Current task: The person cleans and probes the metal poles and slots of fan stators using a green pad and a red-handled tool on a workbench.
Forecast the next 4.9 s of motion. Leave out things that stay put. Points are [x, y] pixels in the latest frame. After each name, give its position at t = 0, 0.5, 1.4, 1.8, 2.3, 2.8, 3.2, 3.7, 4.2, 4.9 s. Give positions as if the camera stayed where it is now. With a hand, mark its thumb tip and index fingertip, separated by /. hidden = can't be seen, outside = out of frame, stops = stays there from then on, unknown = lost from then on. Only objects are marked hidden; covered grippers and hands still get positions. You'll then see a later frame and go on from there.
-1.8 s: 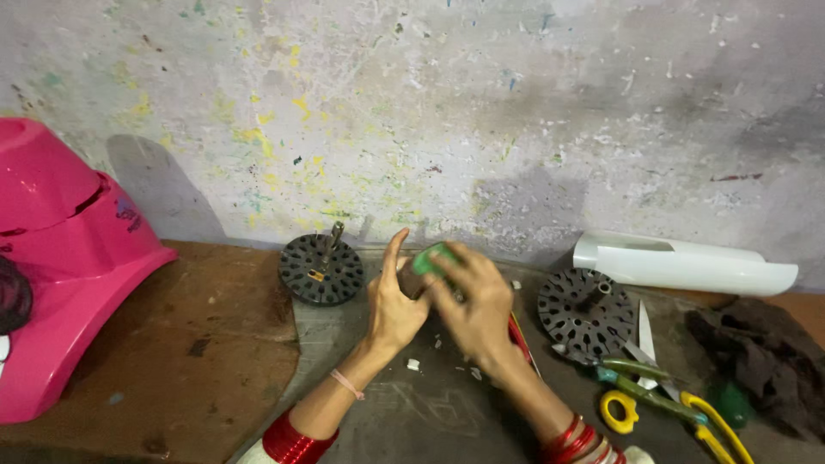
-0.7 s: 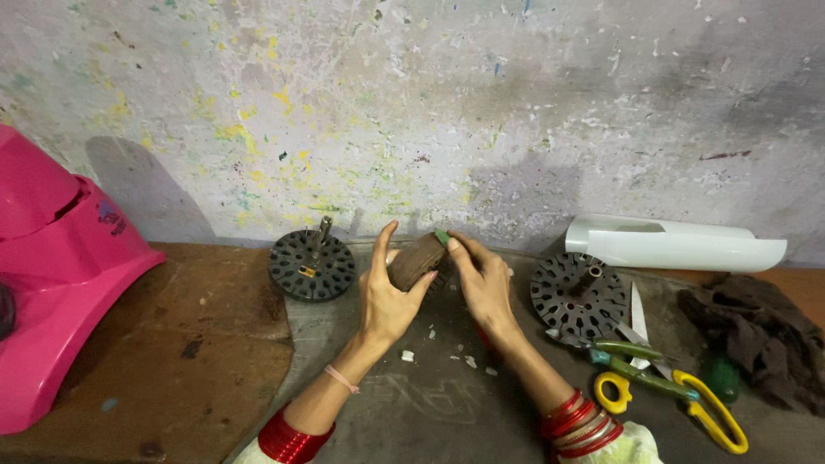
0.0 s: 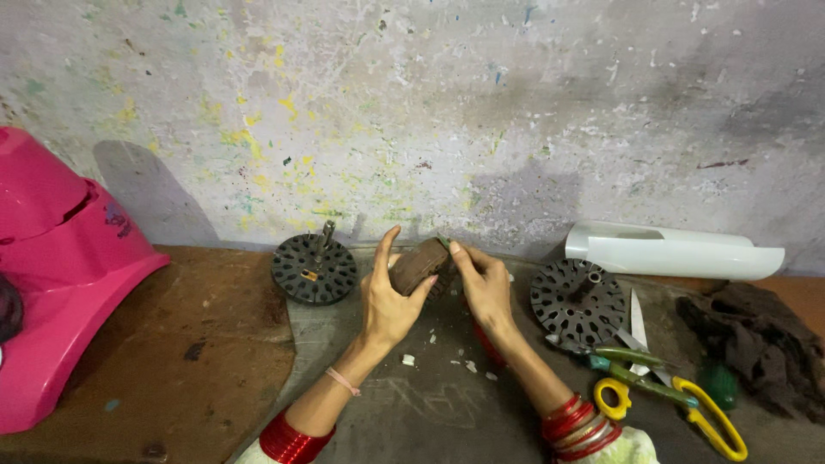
green abrasive pad: [445, 242] [435, 240] [447, 244] [428, 246] [415, 266] [452, 246] [434, 247] [416, 264] [437, 246] [430, 250]
right hand: [454, 244]/[455, 240] [444, 251]/[452, 237] [456, 248]/[461, 245] [439, 260]/[441, 239] [408, 288]/[409, 265] [460, 249]/[458, 244] [437, 263]/[441, 238] [399, 300]/[404, 265] [429, 278]/[445, 239] [423, 282]/[433, 244]

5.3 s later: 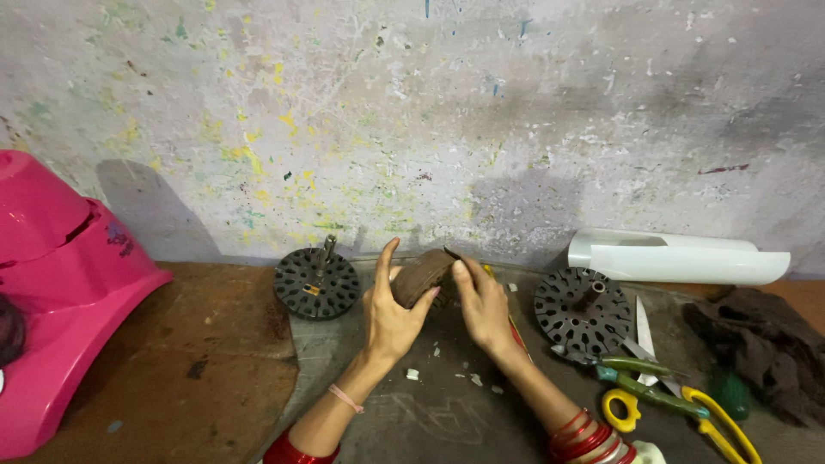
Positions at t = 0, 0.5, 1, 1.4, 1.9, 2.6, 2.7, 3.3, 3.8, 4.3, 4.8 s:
green abrasive pad: [452, 254] [419, 276] [420, 271] [453, 254] [426, 271] [417, 273] [432, 262] [419, 277] [417, 281] [451, 253] [425, 266]
right hand: [457, 263]/[462, 254] [408, 323]/[415, 273] [413, 314]/[421, 266] [459, 264]/[454, 255] [416, 303]/[424, 265] [405, 316]/[412, 273] [432, 287]/[439, 255] [408, 329]/[407, 284] [408, 319]/[414, 283] [458, 263]/[461, 252] [423, 298]/[426, 265]

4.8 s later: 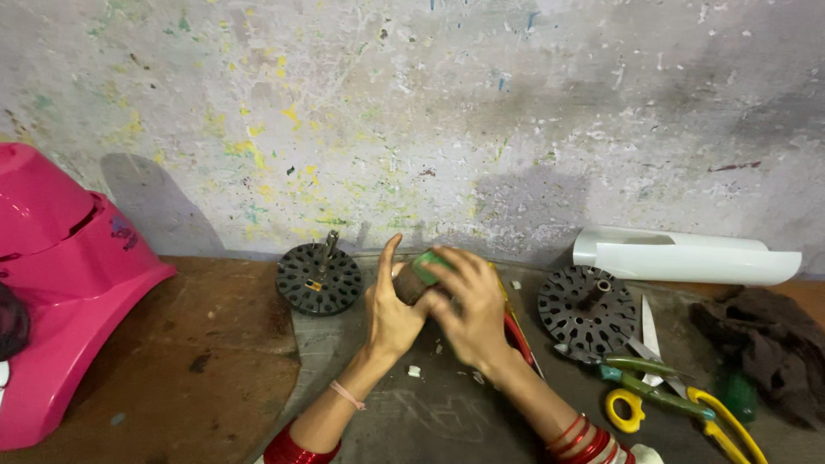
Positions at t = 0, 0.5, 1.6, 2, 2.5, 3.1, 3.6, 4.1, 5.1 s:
green abrasive pad: [429, 264] [421, 275] [454, 250] [424, 273] [455, 254] [456, 252] [428, 264] [422, 274] [435, 258]
right hand: [426, 297]/[429, 264] [406, 327]/[413, 284] [461, 263]/[455, 248] [403, 333]/[406, 292] [456, 270]/[456, 251] [464, 259]/[466, 251] [418, 304]/[423, 272] [409, 327]/[415, 281] [436, 286]/[440, 259]

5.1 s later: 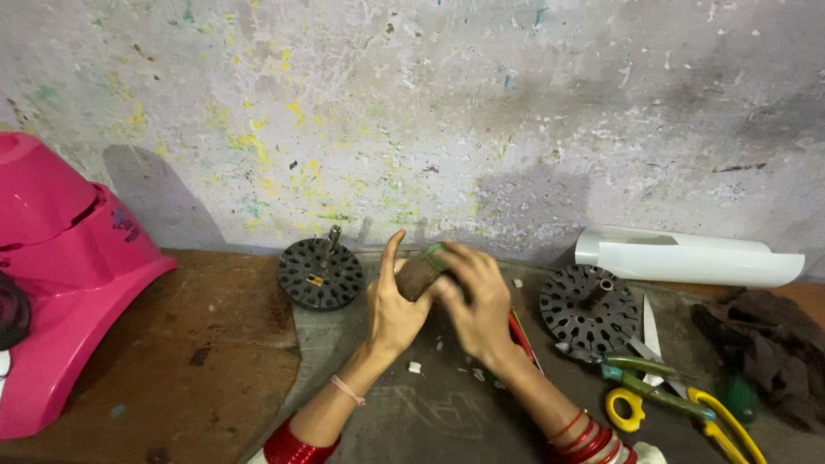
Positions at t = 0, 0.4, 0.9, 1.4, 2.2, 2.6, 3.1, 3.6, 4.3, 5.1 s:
green abrasive pad: [437, 253] [434, 258] [445, 248] [458, 249] [462, 250] [435, 255] [457, 248] [432, 262] [428, 262] [437, 256]
left hand: [439, 283]/[397, 227] [440, 286]/[398, 227] [437, 283]/[398, 227] [433, 281]/[401, 225] [433, 283]/[398, 232] [437, 293]/[409, 223] [439, 293]/[418, 245] [434, 288]/[428, 265] [439, 291]/[423, 261] [444, 287]/[426, 257]
right hand: [438, 281]/[442, 254] [428, 299]/[439, 255] [449, 290]/[452, 243] [443, 287]/[463, 249] [460, 277]/[470, 245] [450, 274]/[441, 249] [459, 279]/[458, 242] [419, 298]/[420, 262] [408, 310]/[411, 272] [433, 286]/[437, 252]

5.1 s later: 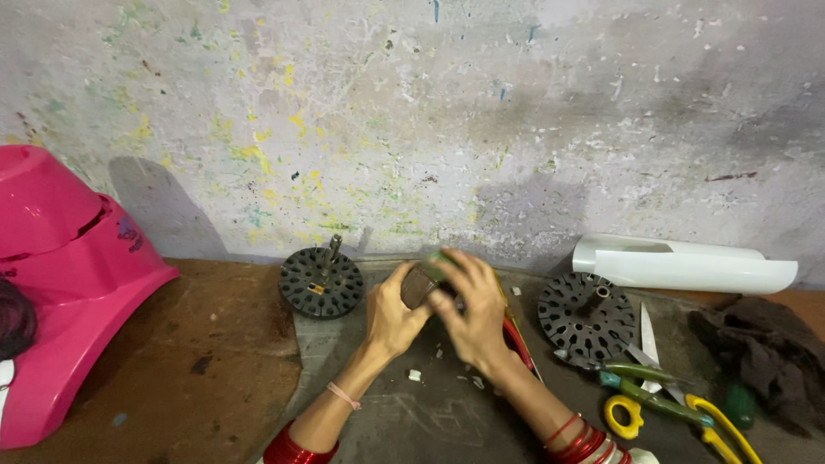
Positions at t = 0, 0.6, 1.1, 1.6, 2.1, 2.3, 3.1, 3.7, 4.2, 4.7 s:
green abrasive pad: [437, 263] [429, 273] [436, 265] [457, 257] [433, 264] [458, 256] [458, 256] [457, 255] [428, 272] [435, 259]
right hand: [433, 293]/[437, 260] [410, 327]/[413, 285] [427, 305]/[435, 260] [466, 265]/[466, 256] [424, 304]/[428, 266] [460, 269]/[459, 254] [460, 267]/[465, 254] [460, 268]/[454, 252] [409, 325]/[414, 282] [436, 297]/[439, 265]

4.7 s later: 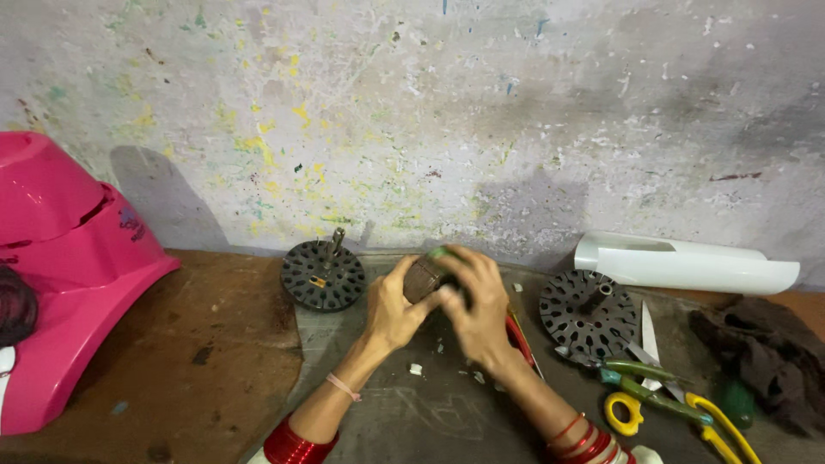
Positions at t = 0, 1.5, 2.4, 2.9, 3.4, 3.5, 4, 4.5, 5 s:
green abrasive pad: [438, 254] [429, 264] [452, 253] [438, 267] [430, 276] [440, 264] [430, 275] [461, 252] [459, 251]
right hand: [438, 292]/[442, 260] [427, 299]/[438, 257] [452, 271]/[454, 243] [450, 270]/[447, 252] [417, 295]/[422, 267] [439, 275]/[444, 252] [421, 298]/[425, 267] [470, 256]/[461, 247] [470, 256]/[458, 247]

